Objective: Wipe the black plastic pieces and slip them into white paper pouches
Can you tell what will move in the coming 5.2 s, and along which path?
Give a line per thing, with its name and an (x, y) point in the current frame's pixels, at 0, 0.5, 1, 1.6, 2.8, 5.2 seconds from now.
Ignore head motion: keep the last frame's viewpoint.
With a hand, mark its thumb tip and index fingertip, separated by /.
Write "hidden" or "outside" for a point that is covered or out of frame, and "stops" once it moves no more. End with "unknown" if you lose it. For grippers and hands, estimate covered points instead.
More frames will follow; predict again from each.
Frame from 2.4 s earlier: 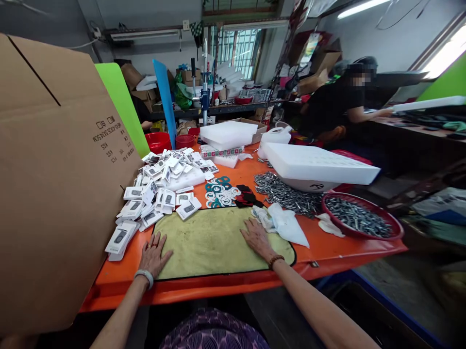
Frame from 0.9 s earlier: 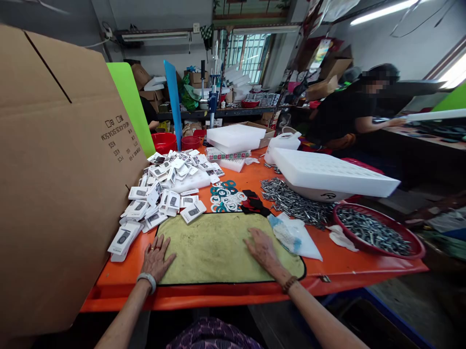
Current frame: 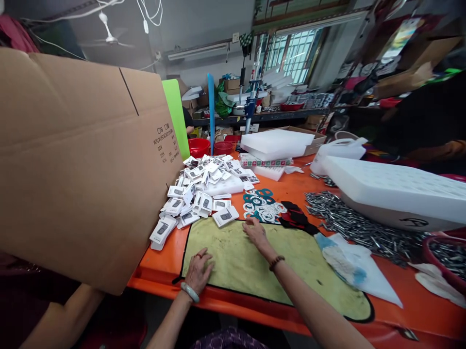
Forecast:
small white product box: (226, 215) (223, 219) (241, 206) stops
small white product box: (162, 230) (162, 230) (162, 230) (161, 231) (170, 223) hidden
left hand: (210, 265)/(212, 258) (202, 274)/(205, 270) (194, 263)/(195, 256) (167, 240)/(154, 233) (168, 239)/(163, 218) (227, 196)/(211, 177)
right hand: (243, 223)/(244, 221) (230, 219)/(230, 217) (241, 208)/(243, 201) (247, 264)/(247, 256) (244, 265)/(242, 259) (246, 265)/(242, 262)

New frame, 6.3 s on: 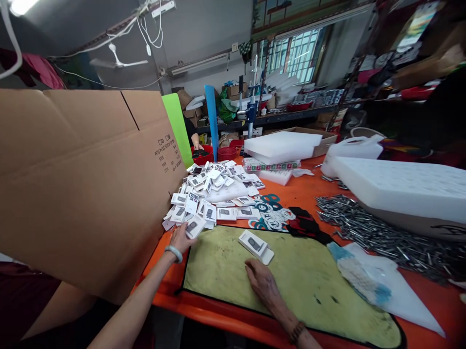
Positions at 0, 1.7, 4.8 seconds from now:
right hand: (249, 267)/(245, 267) (200, 162)/(201, 162) (205, 164)/(205, 164)

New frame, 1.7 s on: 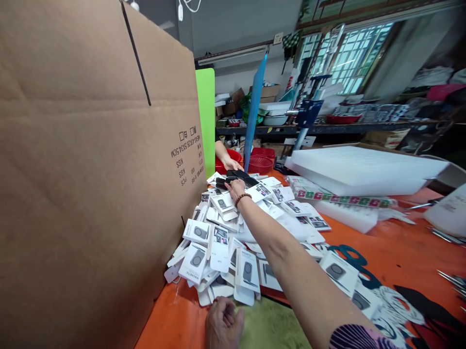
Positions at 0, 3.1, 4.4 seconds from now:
left hand: (240, 309)/(235, 315) (251, 339)/(255, 326) outside
right hand: (228, 173)/(228, 172) (242, 180)/(239, 179) outside

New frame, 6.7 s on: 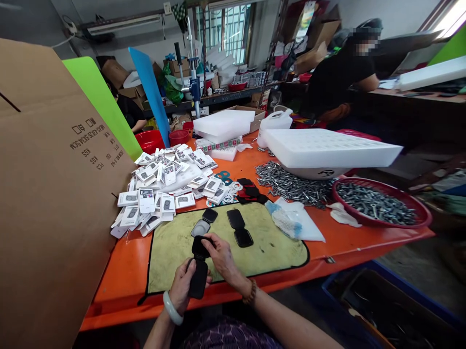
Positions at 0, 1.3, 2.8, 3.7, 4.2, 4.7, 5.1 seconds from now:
black hinged plastic piece: (199, 265) (161, 257) stops
black hinged plastic piece: (240, 228) (213, 275) (200, 280) (227, 245) stops
black hinged plastic piece: (204, 223) (204, 223) (204, 223) (203, 227) (200, 238) (198, 259) (196, 261)
left hand: (198, 260)/(200, 264) (208, 271)/(215, 275) (198, 257)/(203, 261) (191, 256)/(189, 259) (193, 251)/(184, 245) (197, 254)/(203, 259) (196, 258)/(199, 261)
right hand: (203, 240)/(200, 240) (216, 256)/(212, 248) (203, 291)/(193, 278) (205, 222)/(210, 211) (202, 227)/(206, 220) (198, 242)/(195, 241) (197, 246)/(193, 244)

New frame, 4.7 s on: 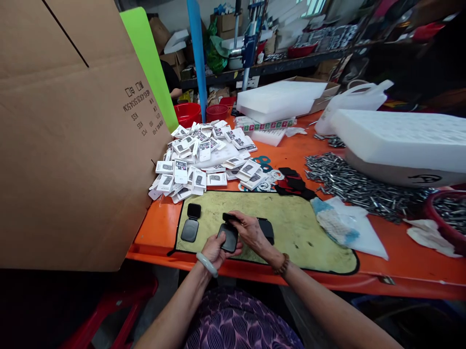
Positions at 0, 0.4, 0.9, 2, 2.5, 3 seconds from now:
black hinged plastic piece: (191, 223) (191, 223) (191, 223) (197, 221) (194, 212) (189, 180)
black hinged plastic piece: (229, 234) (227, 235) (225, 231) (210, 229) (210, 218) (198, 182)
left hand: (229, 229)/(233, 234) (228, 232)/(229, 236) (221, 232)/(226, 234) (197, 233)/(189, 223) (203, 218)/(197, 216) (189, 182)/(187, 184)
right hand: (231, 218)/(228, 217) (229, 222)/(225, 219) (226, 215)/(227, 211) (209, 221)/(210, 208) (206, 205)/(213, 195) (191, 188)/(194, 187)

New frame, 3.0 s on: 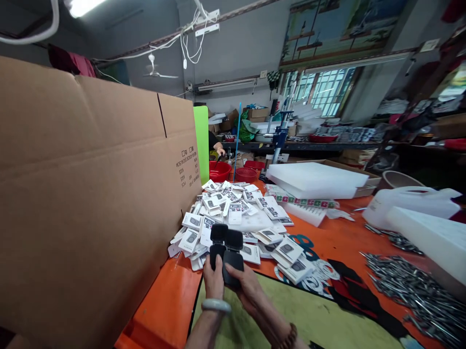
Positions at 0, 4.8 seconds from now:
right hand: (225, 265)/(225, 260) (223, 178)/(225, 179)

